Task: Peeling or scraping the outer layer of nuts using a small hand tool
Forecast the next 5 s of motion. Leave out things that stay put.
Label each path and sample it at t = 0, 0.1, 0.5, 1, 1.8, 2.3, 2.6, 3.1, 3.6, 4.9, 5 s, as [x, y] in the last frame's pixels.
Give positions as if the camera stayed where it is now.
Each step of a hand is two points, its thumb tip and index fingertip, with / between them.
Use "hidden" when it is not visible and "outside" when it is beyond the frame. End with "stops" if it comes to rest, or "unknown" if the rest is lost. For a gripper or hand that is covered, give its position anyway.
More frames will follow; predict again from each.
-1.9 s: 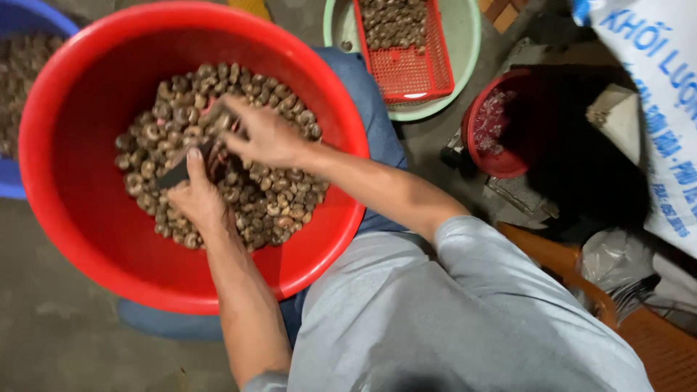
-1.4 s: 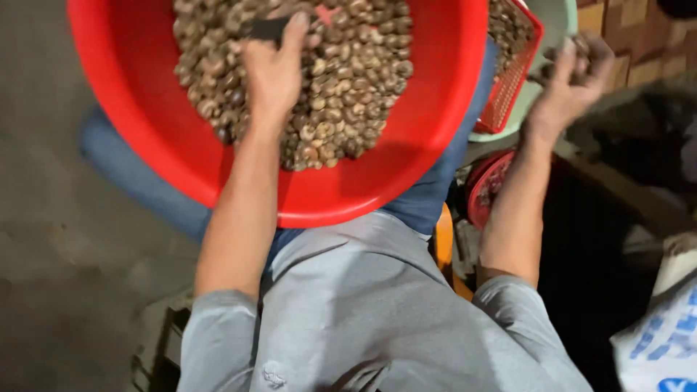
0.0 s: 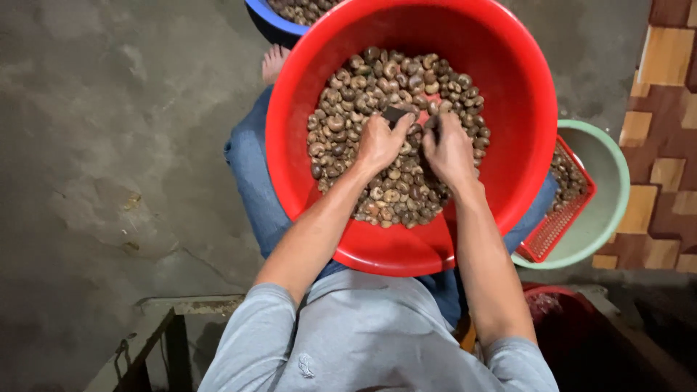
left hand: [408, 122]/[409, 132] [410, 115]/[409, 123] [403, 117]/[404, 137] [404, 121]/[400, 146] [416, 109]/[416, 109] [417, 111]/[416, 107] [419, 113]/[419, 113] [424, 114]/[424, 108] [415, 126]/[418, 116] [418, 121]/[399, 126] [415, 124]/[394, 127]
right hand: [428, 133]/[431, 126] [424, 132]/[433, 115] [421, 143]/[431, 132] [424, 142]/[434, 138] [433, 117]/[426, 108] [428, 116]/[422, 103] [425, 117]/[420, 107] [417, 122]/[426, 109] [423, 123]/[429, 112] [420, 126]/[430, 116] [419, 128]/[431, 117]

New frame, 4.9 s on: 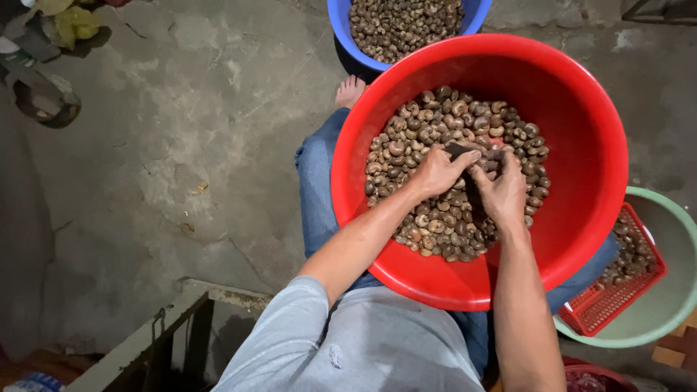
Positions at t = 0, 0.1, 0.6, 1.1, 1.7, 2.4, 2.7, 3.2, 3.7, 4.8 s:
small dark peeling knife: [457, 150] [459, 149] [454, 142] [454, 147] [443, 136] [442, 133] [442, 132] [442, 134] [454, 141] [445, 137]
handful of cashew nuts: [490, 164] [491, 164] [641, 224] [694, 282] hidden hidden hidden hidden hidden hidden
handful of cashew nuts: hidden hidden hidden hidden hidden hidden hidden [471, 150] [492, 157] [488, 155]
left hand: [479, 154]/[458, 157] [475, 156]/[453, 157] [473, 146]/[452, 171] [472, 152]/[471, 165] [461, 133]/[463, 125] [464, 126]/[466, 132] [458, 137]/[460, 140] [460, 136]/[463, 141] [480, 143]/[472, 145] [464, 141]/[464, 142]
right hand: [479, 160]/[492, 152] [478, 161]/[492, 154] [627, 204]/[638, 205] [685, 267]/outside [478, 141]/[493, 109] [454, 172]/[458, 155] [451, 175]/[456, 157] [451, 177]/[452, 163] [483, 151]/[493, 143] [477, 151]/[486, 141]

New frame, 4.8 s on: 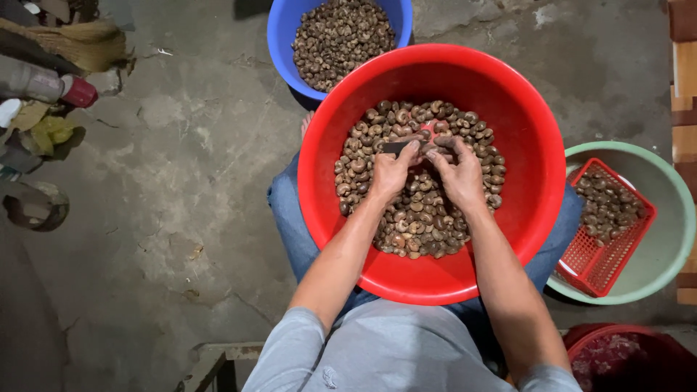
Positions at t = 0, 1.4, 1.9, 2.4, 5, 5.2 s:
small dark peeling knife: [396, 147] [401, 149] [400, 148] [400, 152] [425, 146] [425, 146]
handful of cashew nuts: [438, 152] [435, 156] [434, 154] [460, 158] hidden hidden
left hand: [413, 146]/[415, 147] [427, 146]/[424, 154] [425, 143]/[423, 146] [420, 150]/[420, 161] [443, 149]/[445, 149] [442, 151]/[444, 161]
right hand: [427, 152]/[433, 141] [435, 152]/[433, 142] [435, 154]/[436, 139] [453, 156]/[457, 141] outside [609, 227]/[587, 247]

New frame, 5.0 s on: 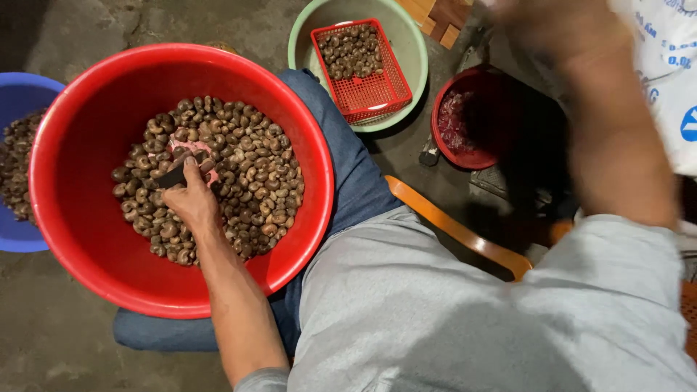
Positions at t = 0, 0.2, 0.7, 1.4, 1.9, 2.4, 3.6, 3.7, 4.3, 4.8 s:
small dark peeling knife: [176, 174] [177, 174] [184, 175] [192, 176] [182, 175] [186, 176] [185, 176] [183, 178] stops
handful of cashew nuts: hidden hidden hidden hidden [236, 152] [229, 153] [216, 149] [215, 148] [219, 153] [222, 144]
left hand: [189, 161]/[196, 157] [192, 162]/[206, 165] [198, 171]/[201, 168] [203, 174]/[203, 170] [194, 164]/[193, 162] [198, 150]/[192, 160] [197, 162]/[199, 155] [196, 163]/[198, 156] [198, 162]/[202, 156] [193, 157]/[194, 158]
right hand: [451, 27]/[441, 31] [293, 91]/[307, 114] [258, 207]/[253, 205] [254, 184]/[253, 184] [232, 164]/[237, 143] [225, 158]/[230, 139] [215, 158]/[203, 147] [215, 159]/[202, 149] [219, 161]/[213, 152] [215, 153]/[216, 141]

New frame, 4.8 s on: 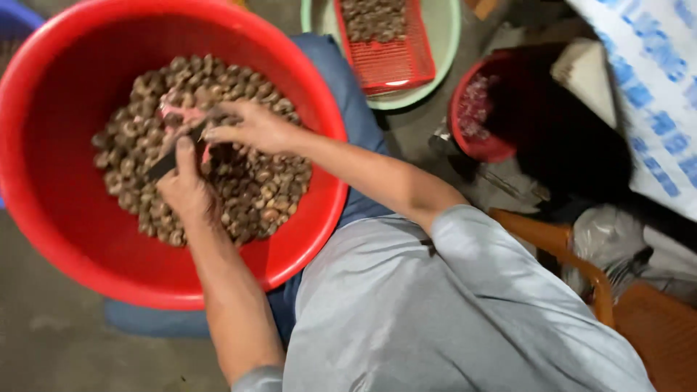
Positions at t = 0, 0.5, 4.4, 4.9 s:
handful of cashew nuts: [218, 119] [264, 85] hidden hidden
left hand: [183, 135]/[185, 134] [178, 138]/[179, 129] [185, 142]/[189, 149] [196, 142]/[202, 145]
right hand: [210, 132]/[210, 113] [254, 104]/[245, 78] unknown

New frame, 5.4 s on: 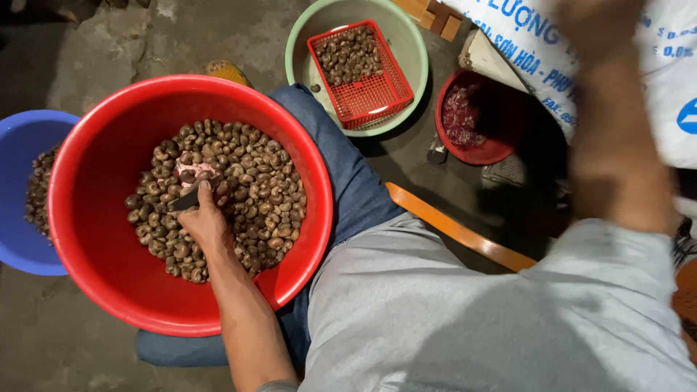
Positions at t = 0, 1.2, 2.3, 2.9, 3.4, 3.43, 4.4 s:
small dark peeling knife: [187, 200] [201, 198] [188, 203] [190, 201] [183, 203] [184, 203] [199, 198]
left hand: [203, 181]/[209, 189] [207, 198]/[201, 201] [195, 181]/[193, 180] [199, 185]/[201, 190] [190, 186]/[191, 178] [191, 186]/[192, 178] [205, 180]/[205, 176]

